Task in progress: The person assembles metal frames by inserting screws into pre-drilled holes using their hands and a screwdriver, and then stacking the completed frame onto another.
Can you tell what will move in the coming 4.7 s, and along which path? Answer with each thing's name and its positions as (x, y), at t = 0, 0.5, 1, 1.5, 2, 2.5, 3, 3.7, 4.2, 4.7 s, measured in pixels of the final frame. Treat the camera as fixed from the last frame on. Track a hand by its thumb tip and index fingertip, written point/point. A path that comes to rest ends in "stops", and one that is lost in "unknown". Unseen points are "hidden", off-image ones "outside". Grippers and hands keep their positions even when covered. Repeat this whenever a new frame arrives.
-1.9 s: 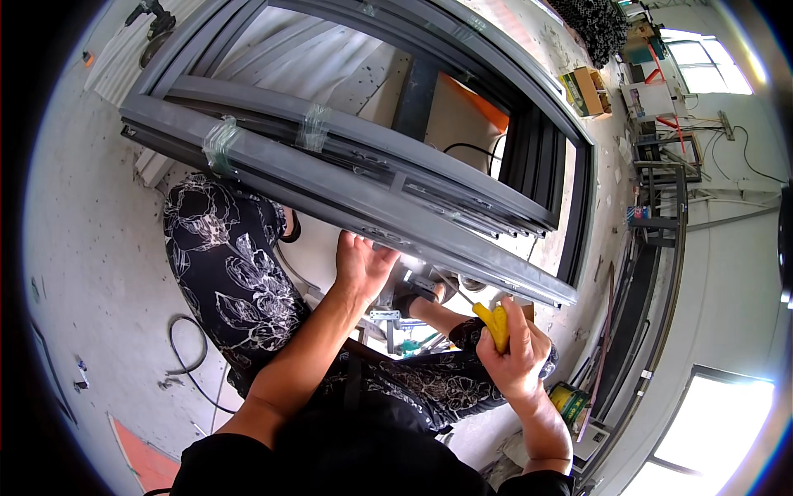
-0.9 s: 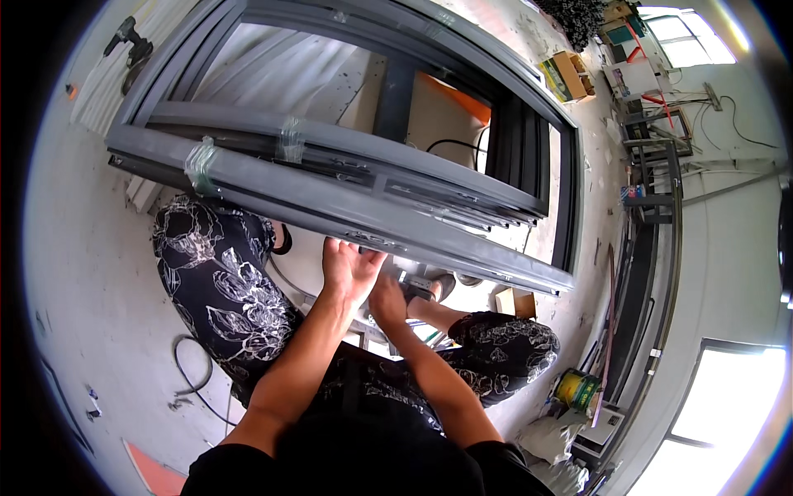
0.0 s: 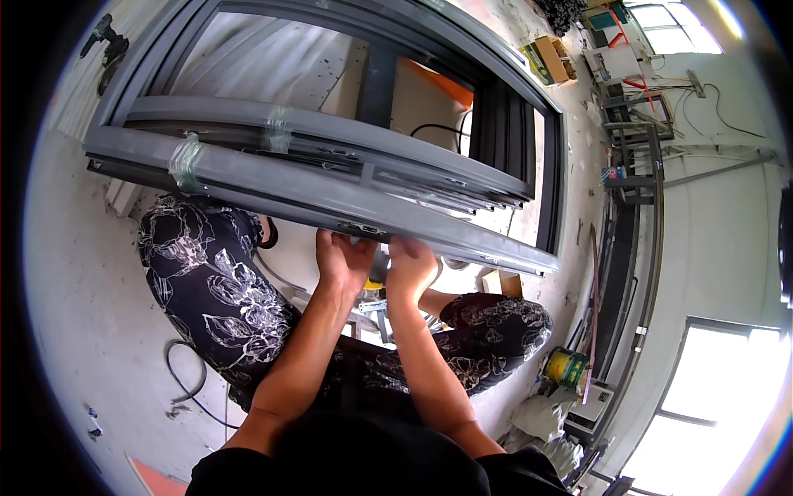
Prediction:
grey metal window frame: (339, 139) (332, 133) (324, 133) (324, 130) (322, 131) (323, 130) (319, 127) (316, 128) (318, 130) (325, 135)
right hand: (395, 236)/(399, 238) (398, 243)/(400, 243) (394, 246)/(395, 244) (395, 253)/(393, 245) (395, 246)/(399, 243) (397, 241)/(403, 240) (401, 240)/(405, 238) (401, 240)/(404, 239) (399, 239)/(404, 239) (417, 253)/(420, 251)

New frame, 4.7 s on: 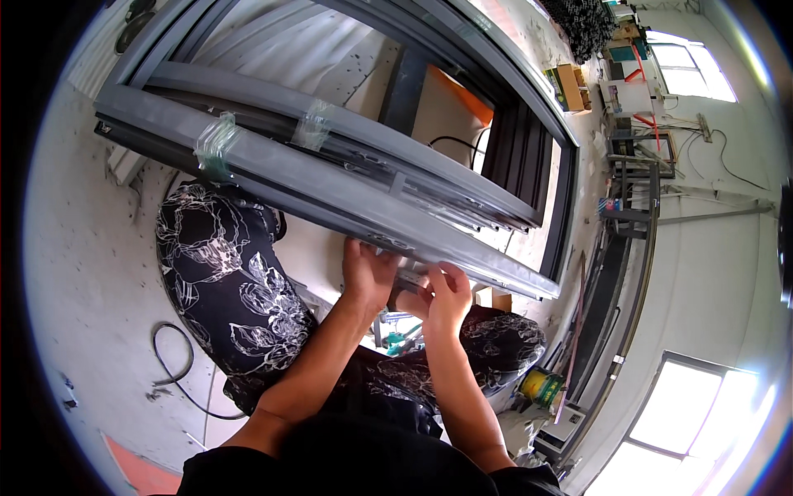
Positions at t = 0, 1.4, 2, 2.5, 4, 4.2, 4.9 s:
yellow T-handle screwdriver: hidden (521, 337) (514, 299) (508, 295) (525, 351) (453, 317) (396, 248)
grey metal window frame: (359, 136) (379, 145) (366, 136) (363, 139) (387, 144) (405, 137) (438, 143)
left hand: (359, 227)/(378, 221) (349, 223)/(376, 215) (354, 223)/(378, 214) (355, 224)/(380, 214) (350, 221)/(374, 214) (343, 215)/(365, 207) (330, 206)/(349, 199)
right hand: (435, 268)/(436, 266) (502, 332)/(510, 323) (499, 291)/(505, 287) (492, 287)/(497, 281) (520, 343)/(526, 335) (449, 318)/(448, 318) (435, 260)/(443, 270)

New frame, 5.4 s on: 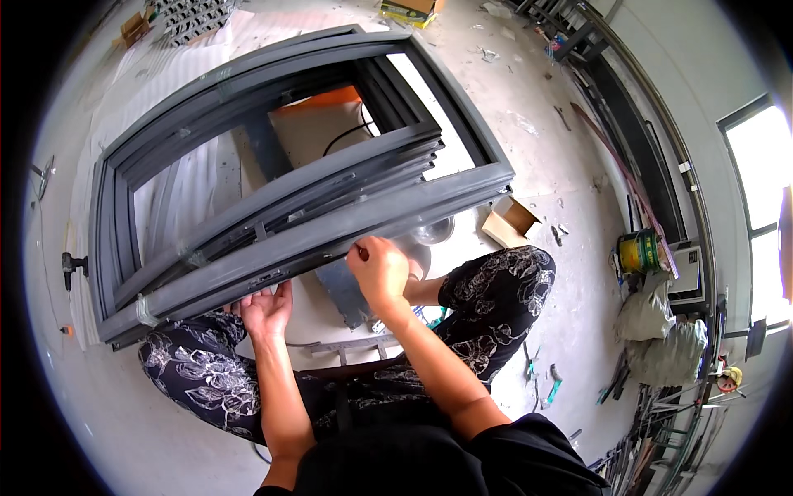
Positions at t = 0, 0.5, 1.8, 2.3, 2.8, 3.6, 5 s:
grey metal window frame: (292, 167) (283, 167) (267, 176) (277, 168) (316, 164) (284, 167) (257, 176)
small silver screw: hidden hidden hidden hidden hidden (386, 276) (342, 336)
left hand: (249, 281)/(254, 265) (250, 283)/(256, 267) (257, 270)/(265, 255) (257, 275)/(266, 260) (241, 297)/(249, 278) (250, 288)/(260, 269) (253, 275)/(263, 258)
right hand: (356, 247)/(360, 248) (327, 261)/(347, 254) (333, 252)/(348, 252) (404, 284)/(408, 284) (427, 243)/(429, 244) (396, 270)/(389, 271) (345, 324)/(340, 328)

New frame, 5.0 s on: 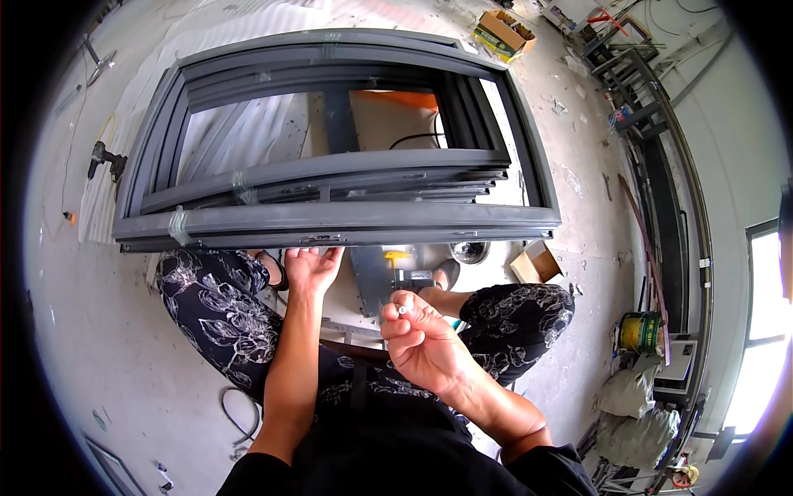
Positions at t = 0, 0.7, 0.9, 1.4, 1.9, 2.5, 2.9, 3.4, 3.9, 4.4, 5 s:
grey metal window frame: (335, 143) (324, 145) (311, 145) (295, 166) (291, 178) stops
small silver screw: (403, 310) (370, 315) (362, 296) hidden hidden hidden hidden hidden hidden hidden hidden
left hand: (297, 233)/(313, 221) (300, 233)/(316, 220) (300, 234)/(316, 221) (310, 238)/(325, 228) (312, 242)/(326, 232) stops
right hand: (410, 299)/(402, 302) (388, 297)/(379, 298) (375, 294)/(364, 287) (367, 246)/(369, 244) (371, 249)/(372, 243) (371, 249)/(368, 242) (372, 249)/(370, 242) (373, 249)/(373, 245) (368, 251)/(364, 242) stops

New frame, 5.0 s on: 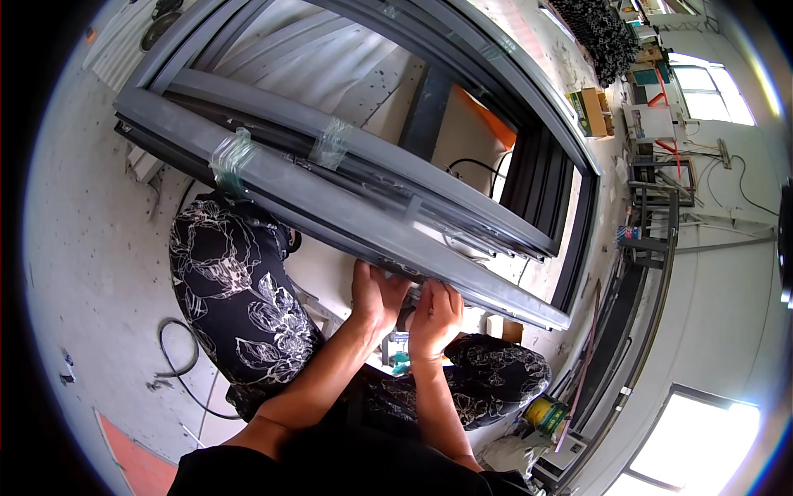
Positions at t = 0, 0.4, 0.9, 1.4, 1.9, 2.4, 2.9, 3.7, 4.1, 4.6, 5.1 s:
yellow T-handle screwdriver: hidden hidden hidden hidden hidden hidden hidden hidden hidden (544, 359) (525, 337)
grey metal window frame: (379, 151) (376, 152) (379, 153) (385, 157) (387, 156) (393, 160) (408, 154) (415, 157) (428, 158) (398, 159) (388, 152)
right hand: (430, 288)/(431, 280) (427, 289)/(429, 280) (424, 292)/(429, 278) (424, 295)/(423, 284) (421, 295)/(426, 280) (430, 311)/(430, 307) unknown

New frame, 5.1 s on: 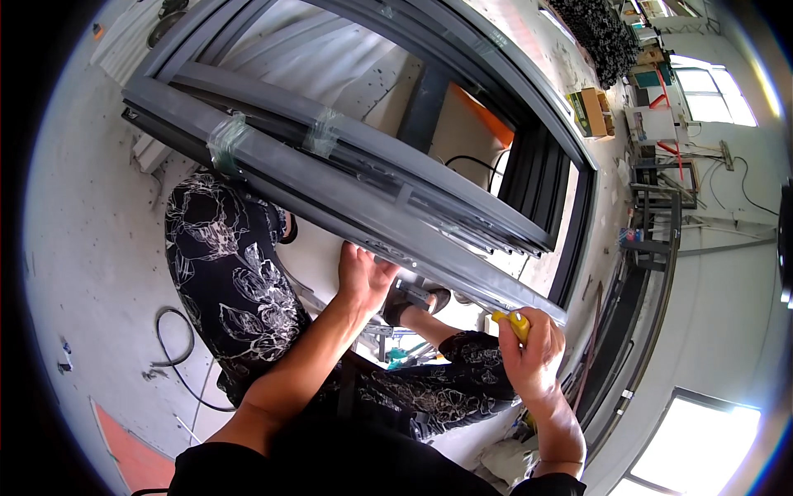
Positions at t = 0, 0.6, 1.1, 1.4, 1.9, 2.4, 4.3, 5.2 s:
yellow T-handle screwdriver: (514, 322) (502, 319) (495, 310) (489, 300) (496, 301) (495, 295) (490, 296) (501, 283)
right hand: (503, 320)/(519, 316) (493, 321)/(508, 311) (489, 319)/(500, 300) (483, 312)/(495, 266) (481, 325)/(489, 274) (484, 314)/(494, 274) (482, 328)/(511, 284) (479, 326)/(501, 272)

